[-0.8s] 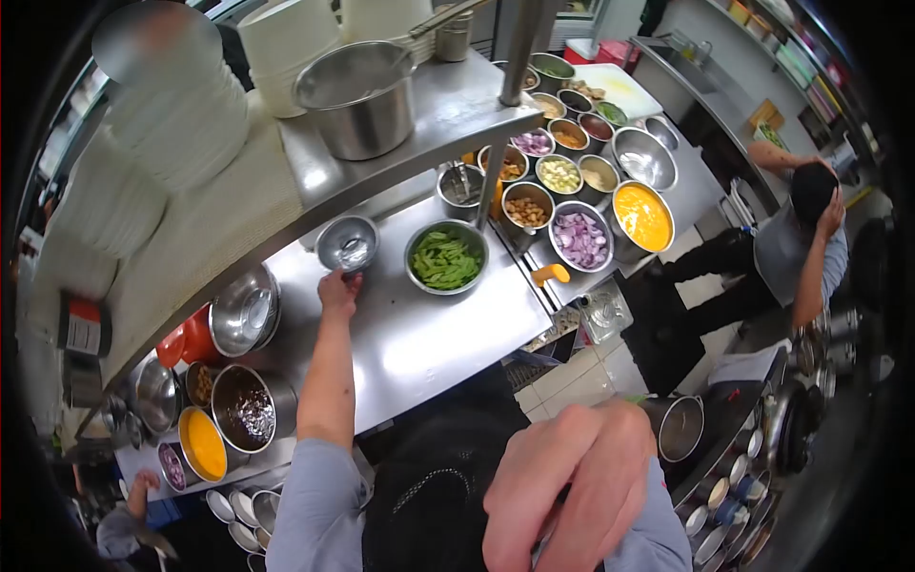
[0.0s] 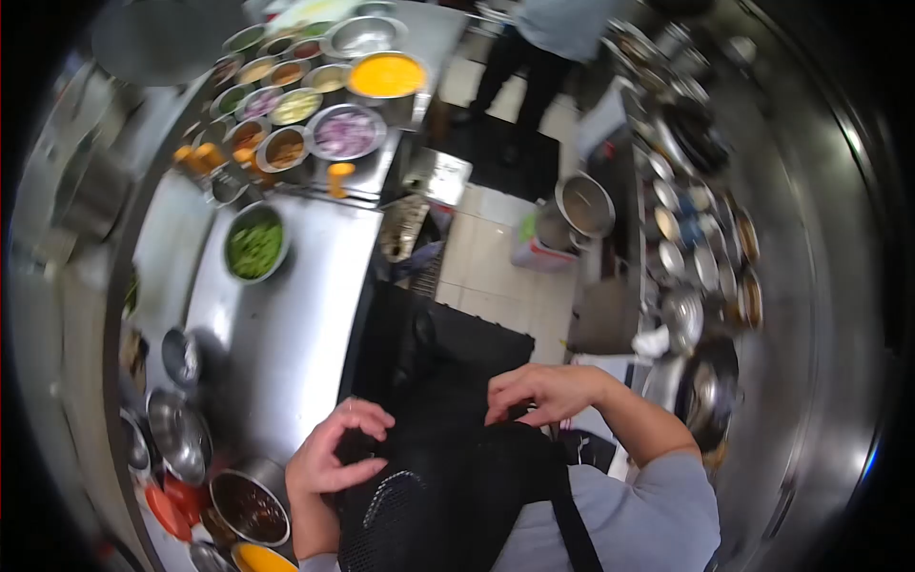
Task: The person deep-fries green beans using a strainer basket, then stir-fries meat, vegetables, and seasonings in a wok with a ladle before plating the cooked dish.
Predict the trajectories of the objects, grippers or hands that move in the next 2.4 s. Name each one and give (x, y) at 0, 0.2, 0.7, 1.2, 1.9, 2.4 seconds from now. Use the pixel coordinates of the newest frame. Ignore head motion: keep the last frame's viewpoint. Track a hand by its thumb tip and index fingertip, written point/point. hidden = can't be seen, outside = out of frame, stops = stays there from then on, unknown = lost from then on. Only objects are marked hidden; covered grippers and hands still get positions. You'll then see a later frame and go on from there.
left hand: (383, 463)/(378, 432) (444, 486)/(454, 442) (645, 391)/(644, 372) (704, 360)/(706, 339) (731, 328)/(735, 323) (712, 380)/(721, 382)
right hand: (512, 425)/(487, 418) (553, 449)/(534, 444) (646, 435)/(642, 423) (733, 407)/(732, 395) (708, 403)/(706, 396) (704, 432)/(690, 428)

